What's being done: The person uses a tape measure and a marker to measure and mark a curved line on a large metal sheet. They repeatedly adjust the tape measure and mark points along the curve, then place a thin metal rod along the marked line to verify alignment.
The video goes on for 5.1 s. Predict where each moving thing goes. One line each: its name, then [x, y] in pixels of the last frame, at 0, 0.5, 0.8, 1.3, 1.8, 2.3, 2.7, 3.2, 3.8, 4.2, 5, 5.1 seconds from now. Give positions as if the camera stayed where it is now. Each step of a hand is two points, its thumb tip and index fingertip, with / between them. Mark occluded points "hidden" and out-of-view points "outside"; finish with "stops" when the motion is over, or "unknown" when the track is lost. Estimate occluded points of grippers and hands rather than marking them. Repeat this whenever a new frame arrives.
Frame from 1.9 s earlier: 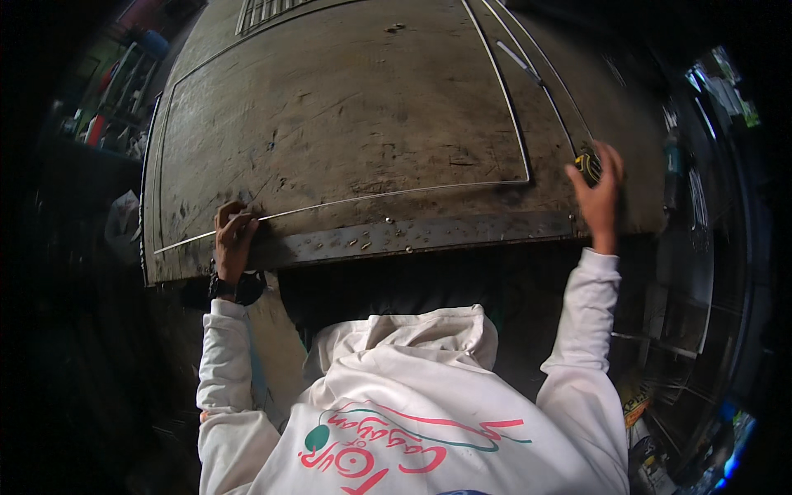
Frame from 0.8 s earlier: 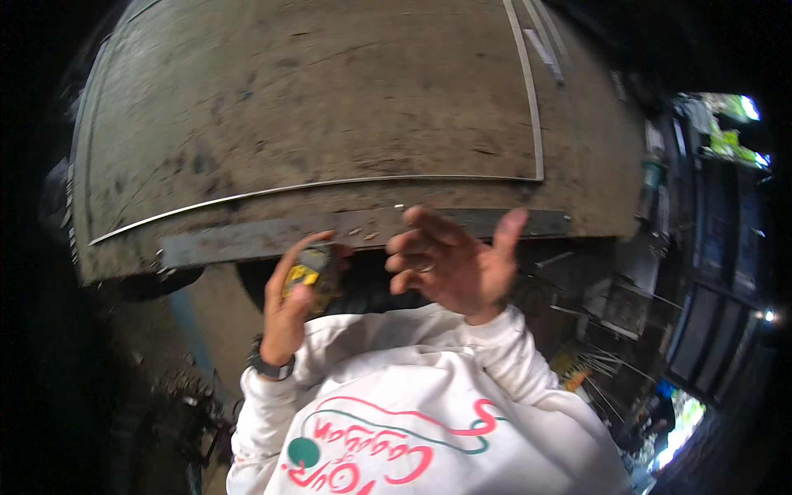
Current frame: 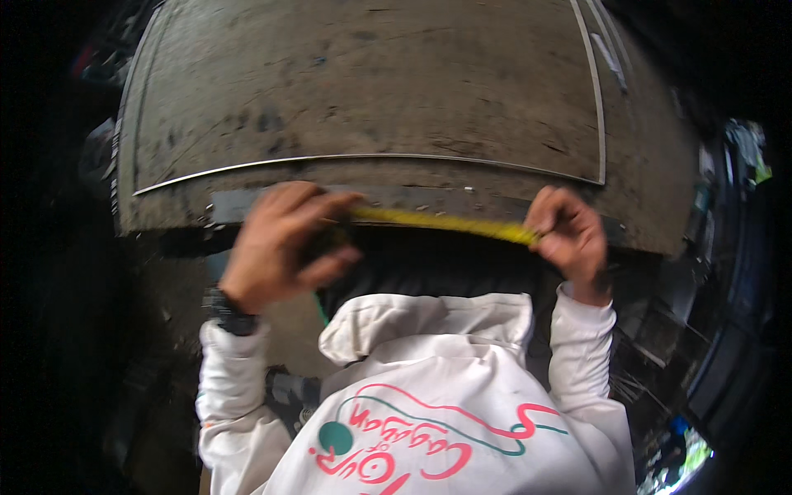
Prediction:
yellow and black tape measure: [396, 219] [443, 148] [443, 148] [396, 152] [403, 149] [408, 145] [409, 145] [398, 144] [395, 144] [327, 133] [325, 143] [331, 148]
left hand: [343, 253]/[352, 197] [209, 183]/[218, 155] [215, 169]/[220, 156] [226, 176]/[227, 162] [258, 167]/[259, 154] [258, 166]/[258, 153] [261, 164]/[260, 151] [251, 187]/[247, 150] [239, 185]/[235, 146] [131, 208]/[132, 173] [125, 213]/[124, 190] [130, 206]/[128, 185]
right hand: [540, 248]/[545, 229] [636, 181]/[634, 177] [641, 185]/[639, 181] [636, 187]/[634, 181] [641, 180]/[638, 176] [644, 179]/[641, 174] [634, 175]/[632, 171] [636, 177]/[634, 172] [638, 177]/[635, 172] [662, 176]/[658, 169] [634, 174]/[631, 171] [634, 174]/[630, 171]

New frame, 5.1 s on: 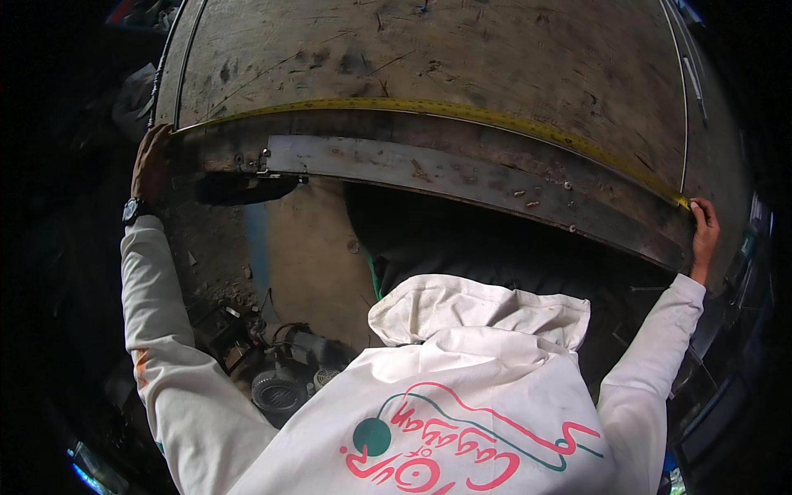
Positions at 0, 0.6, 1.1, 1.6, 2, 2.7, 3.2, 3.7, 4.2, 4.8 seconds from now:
yellow and black tape measure: [421, 106] [423, 106] [434, 105] [507, 121] [560, 137] [553, 134] [555, 140] [504, 129] [458, 118] [502, 129]
left hand: [169, 144]/[169, 122] [172, 139]/[160, 123] [304, 109]/[306, 90] [285, 112]/[284, 106] [262, 113]/[263, 102] [246, 115]/[247, 104] [265, 117]/[264, 107] [303, 115]/[300, 106] [314, 112]/[312, 102] [304, 115]/[301, 105]

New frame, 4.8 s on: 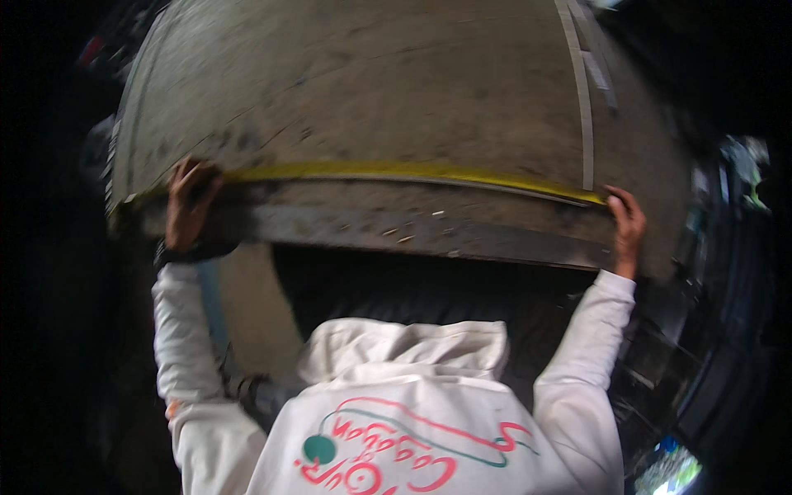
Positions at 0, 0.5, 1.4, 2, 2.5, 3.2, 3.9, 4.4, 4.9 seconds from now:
yellow and black tape measure: [377, 170] [385, 166] [433, 169] [434, 168] [438, 170] [440, 171] [425, 171] [372, 170] [351, 171]
white marker with dark cap: [600, 78] [591, 72] [616, 206] [618, 202] [617, 203] [618, 199] [621, 204] [627, 206] [632, 204]
left hand: [217, 182]/[215, 173] [205, 183]/[205, 172] [186, 184]/[189, 175] [185, 183]/[189, 175] [193, 183]/[196, 169] [193, 185]/[198, 169] [205, 186]/[209, 168] [242, 173]/[242, 166] [251, 170]/[249, 164]
right hand: [613, 197]/[609, 187] [590, 90]/[600, 88] [592, 195]/[596, 191] [595, 190]/[596, 195] [596, 190]/[599, 191] [595, 187]/[597, 192] [602, 192]/[604, 194] [611, 194]/[613, 195] [616, 194]/[618, 195]

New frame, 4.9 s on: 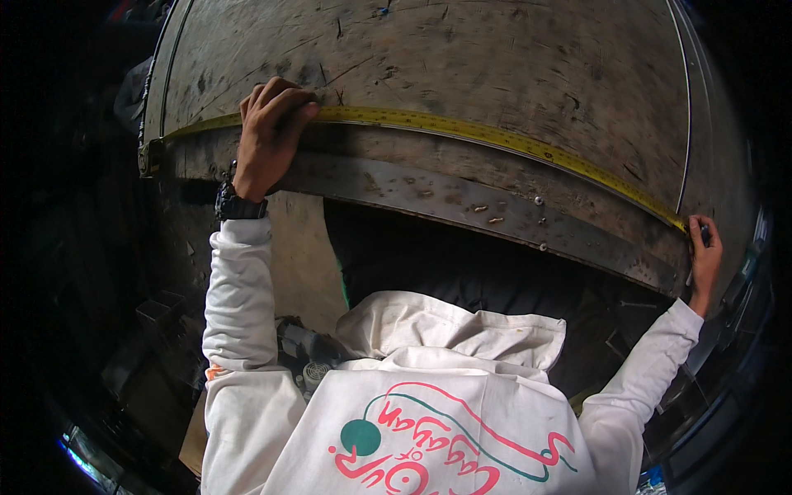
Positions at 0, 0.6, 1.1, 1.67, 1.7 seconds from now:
yellow and black tape measure: [433, 124] [437, 123] [424, 122] [408, 131] [410, 130]
white marker with dark cap: [705, 235] [727, 228] [733, 243] [709, 223] [692, 225]
right hand: [691, 218]/[692, 218] [729, 219]/[724, 214] [733, 219]/[732, 206] [715, 219]/[703, 184] [698, 210]/[678, 172]

